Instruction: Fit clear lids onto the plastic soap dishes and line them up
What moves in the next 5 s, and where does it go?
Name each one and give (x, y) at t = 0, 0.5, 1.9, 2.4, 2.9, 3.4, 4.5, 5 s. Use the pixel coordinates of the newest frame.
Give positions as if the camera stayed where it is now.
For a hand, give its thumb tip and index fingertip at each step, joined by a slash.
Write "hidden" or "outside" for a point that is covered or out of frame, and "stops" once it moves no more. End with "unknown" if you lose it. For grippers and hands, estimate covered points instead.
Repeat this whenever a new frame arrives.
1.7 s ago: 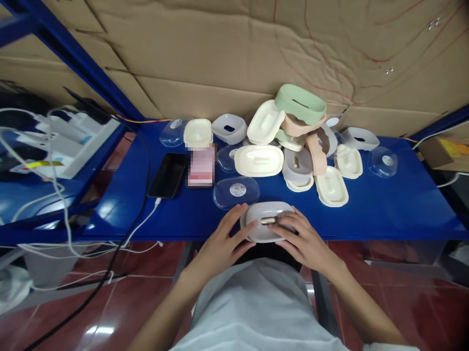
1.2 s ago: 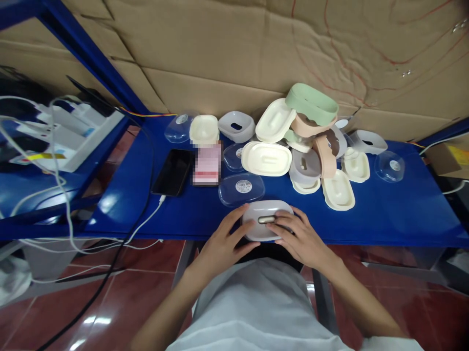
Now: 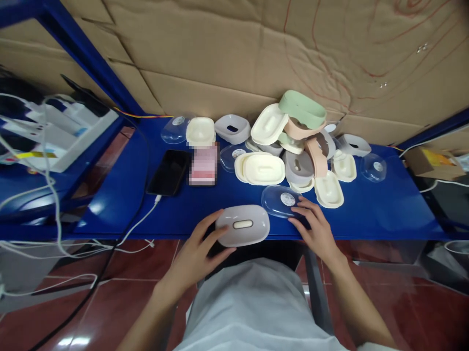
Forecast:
gray slotted soap dish: (243, 225) (254, 217) (264, 224) (367, 203) stops
clear lid with sticker: (282, 202) (254, 214) (265, 222) (370, 200) stops
gray slotted soap dish: (299, 168) (299, 168) (299, 168) (299, 168) (301, 171) (273, 200) (262, 212) (261, 206)
cream drip tray: (264, 169) (264, 169) (264, 169) (271, 176) (263, 214) (261, 218) hidden hidden
left hand: (228, 244)/(229, 229) (244, 238)/(243, 212) (250, 243)/(252, 216) (257, 207)/(265, 193) (242, 225)/(246, 222) (243, 228)/(248, 207) (237, 168)/(241, 151) (232, 161)/(232, 150)
right hand: (294, 220)/(292, 209) (265, 237)/(257, 221) (275, 240)/(270, 219) (359, 213)/(388, 202) (291, 188)/(296, 171) (283, 225)/(276, 213) (270, 231)/(268, 216) (268, 224)/(273, 200)

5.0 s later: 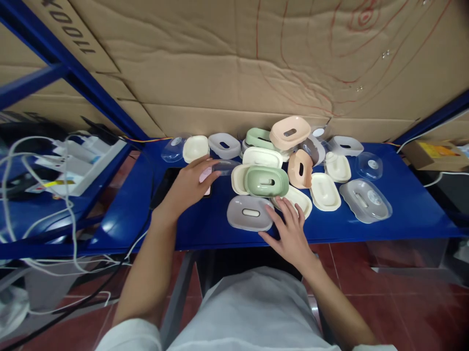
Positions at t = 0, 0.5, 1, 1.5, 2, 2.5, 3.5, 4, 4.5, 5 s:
gray slotted soap dish: (251, 213) (248, 211) (245, 211) (242, 212) (254, 215) (273, 225) (404, 205) stops
clear lid with sticker: (216, 172) (222, 199) (245, 208) (243, 210) (255, 212) (273, 223) (408, 203) stops
green slotted soap dish: (266, 181) (266, 181) (266, 181) (266, 181) (266, 181) (266, 181) (268, 198) (250, 221) (247, 208) (246, 206)
cream drip tray: (241, 179) (241, 179) (241, 179) (241, 179) (241, 179) (241, 179) (250, 214) hidden hidden hidden
left hand: (222, 172)/(222, 162) (220, 217)/(224, 198) (236, 228)/(243, 210) (236, 231)/(238, 217) (241, 236)/(246, 228) (247, 244)/(255, 234) (243, 230)/(248, 225) (234, 230)/(247, 213) (241, 228)/(243, 205) (238, 224)/(235, 197)
right hand: (262, 230)/(265, 207) (261, 229)/(270, 200) (266, 233)/(256, 217) (268, 233)/(253, 219) (262, 235)/(256, 211) (281, 245)/(276, 222) (289, 218)/(286, 206) (275, 193)/(268, 198) (260, 226)/(254, 210) (255, 222)/(251, 213)

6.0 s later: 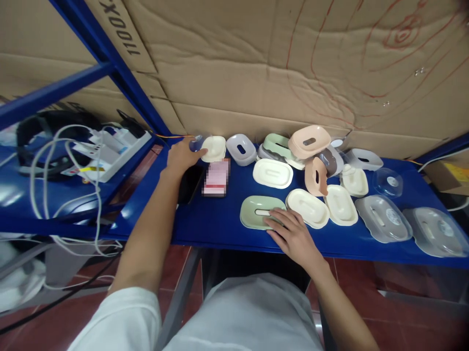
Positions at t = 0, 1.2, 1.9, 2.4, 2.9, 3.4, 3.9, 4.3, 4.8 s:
green slotted soap dish: (262, 212) (264, 211) (459, 183) (417, 193) (418, 188) stops
clear lid with sticker: (195, 143) (265, 208) (468, 182) (421, 190) (421, 186) stops
peach slotted soap dish: (316, 176) (316, 176) (316, 176) (316, 176) (316, 176) (316, 173) (280, 197) (278, 197) (274, 201)
cream drip tray: (308, 208) (308, 208) (308, 208) (308, 208) (287, 203) (275, 195) (280, 197) hidden hidden
left hand: (205, 150)/(193, 139) (256, 227)/(259, 204) (255, 227)/(261, 209) (271, 218)/(282, 207) (270, 217)/(269, 214) (265, 216)/(262, 214) (263, 208)/(271, 208) (266, 210)/(267, 208) (265, 217)/(268, 207)
right hand: (271, 231)/(263, 221) (274, 229)/(276, 205) (446, 193)/outside (409, 191)/(441, 194) (426, 221)/(442, 213) (312, 184)/(317, 172) (297, 187)/(291, 182) (284, 218)/(276, 190) (279, 218)/(270, 200)

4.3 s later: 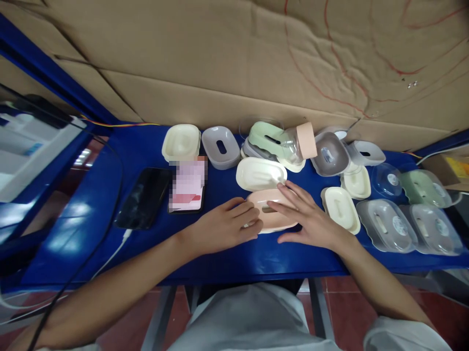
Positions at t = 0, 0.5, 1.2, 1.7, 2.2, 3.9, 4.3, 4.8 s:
peach slotted soap dish: (271, 210) (266, 213) (268, 215) (268, 214) (273, 213) (415, 157) (394, 158) (387, 161)
clear lid with sticker: hidden hidden (315, 152) (306, 180) (279, 212) (421, 154) (398, 155) (392, 159)
right hand: (279, 236)/(269, 203) (273, 234)/(261, 213) (295, 160)/(293, 130) (293, 190)/(304, 154) (286, 237)/(274, 198) (397, 162)/(420, 150) (378, 163)/(401, 151) (382, 162)/(407, 152)

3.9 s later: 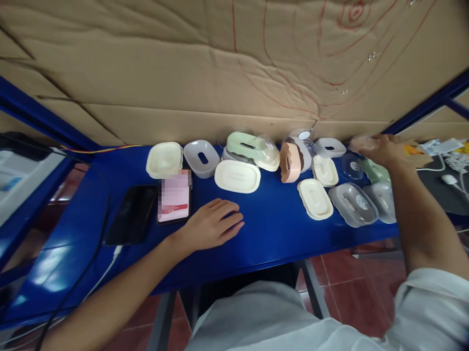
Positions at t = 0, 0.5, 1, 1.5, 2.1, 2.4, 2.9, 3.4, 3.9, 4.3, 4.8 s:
peach slotted soap dish: (363, 145) (346, 148) (340, 151) (338, 155) stops
clear lid with sticker: (364, 142) (349, 146) (344, 149) stops
peach slotted soap dish: (290, 162) (290, 162) (290, 162) (290, 162) (290, 162) (290, 162) (265, 168) (231, 190) (228, 188) (234, 195) (229, 190)
cream drip tray: (237, 176) (237, 176) (237, 176) (237, 176) (236, 177) (232, 193) (234, 196) hidden hidden hidden hidden
clear lid with sticker: (265, 150) (265, 150) (265, 150) (265, 150) (265, 150) (265, 150) (265, 150) (265, 150) (265, 150) (261, 149) (253, 167)
clear lid with sticker: (352, 167) (352, 167) (352, 167) (334, 175) (297, 193) (271, 211) (275, 215) stops
left hand: (241, 221)/(241, 221) (242, 224)/(240, 224) (242, 224)/(241, 224) (243, 225)/(241, 224) (235, 208)/(242, 192) (227, 207)/(238, 201) (228, 210)/(241, 202) (231, 209)/(240, 203) (231, 205)/(238, 197) (235, 213)/(242, 206) (228, 202)/(233, 189)
right hand: (356, 151)/(371, 140) (342, 155)/(357, 142) (344, 153)/(361, 143) unknown

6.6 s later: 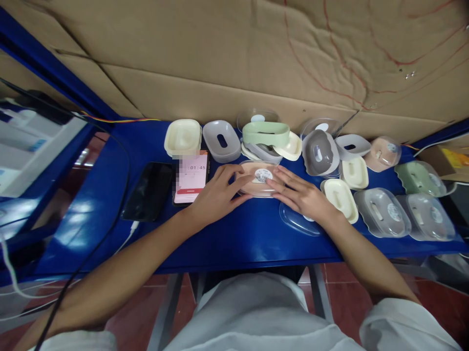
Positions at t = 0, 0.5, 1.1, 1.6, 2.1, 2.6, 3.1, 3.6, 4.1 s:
peach slotted soap dish: (259, 180) (264, 184) (434, 150) (395, 147) stops
clear lid with sticker: (260, 177) (265, 181) (444, 147) (400, 144) (404, 145) stops
clear lid with sticker: (300, 217) (300, 217) (300, 217) (300, 217) (295, 220) (266, 206) (247, 174) (244, 172) (238, 177)
cream drip tray: (339, 200) (339, 200) (339, 200) (339, 200) (329, 200) (282, 186) (273, 189) (273, 192) (277, 212)
gray slotted soap dish: (320, 153) (320, 153) (320, 153) (320, 153) (320, 153) (320, 153) (320, 153) (322, 154) (290, 191)
left hand: (249, 193)/(255, 178) (250, 196)/(259, 184) (256, 210)/(268, 207) (258, 215)/(264, 213) (263, 238)/(282, 225) (263, 222)/(266, 205) (251, 192)/(250, 181) (245, 187)/(248, 181) (253, 213)/(269, 214)
right hand: (277, 197)/(264, 180) (276, 199)/(270, 171) (416, 161)/(457, 155) (382, 148)/(423, 144) (311, 214)/(315, 200) (287, 194)/(275, 189) (286, 190)/(283, 178) (336, 157)/(335, 149) (298, 213)/(297, 202)

